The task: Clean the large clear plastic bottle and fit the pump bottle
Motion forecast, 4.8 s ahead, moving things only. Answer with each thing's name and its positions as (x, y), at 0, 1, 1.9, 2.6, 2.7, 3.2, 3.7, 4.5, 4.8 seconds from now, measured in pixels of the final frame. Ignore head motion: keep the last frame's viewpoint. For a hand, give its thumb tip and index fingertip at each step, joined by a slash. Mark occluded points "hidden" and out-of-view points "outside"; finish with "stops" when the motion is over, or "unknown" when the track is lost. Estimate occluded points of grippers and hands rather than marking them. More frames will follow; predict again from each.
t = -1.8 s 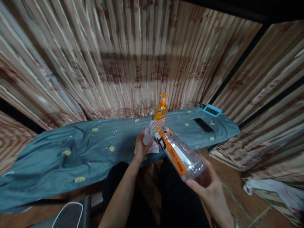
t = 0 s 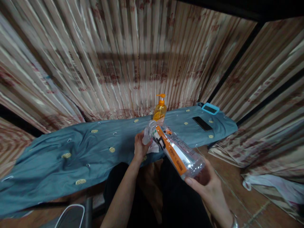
right hand: (183, 176)/(194, 156) (184, 176)/(194, 156) (183, 175)/(194, 156) (183, 176)/(193, 156) (183, 176)/(193, 156) (184, 176)/(193, 157) (185, 176)/(192, 155) (187, 170)/(192, 155) (187, 170)/(192, 155)

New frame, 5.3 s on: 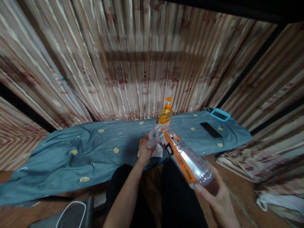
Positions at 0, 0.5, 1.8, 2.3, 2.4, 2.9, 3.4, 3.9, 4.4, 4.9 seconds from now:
right hand: (193, 179)/(201, 163) (189, 185)/(199, 165) (192, 186)/(200, 166) (192, 186)/(203, 164) (192, 186)/(203, 163) (192, 185)/(203, 163) stops

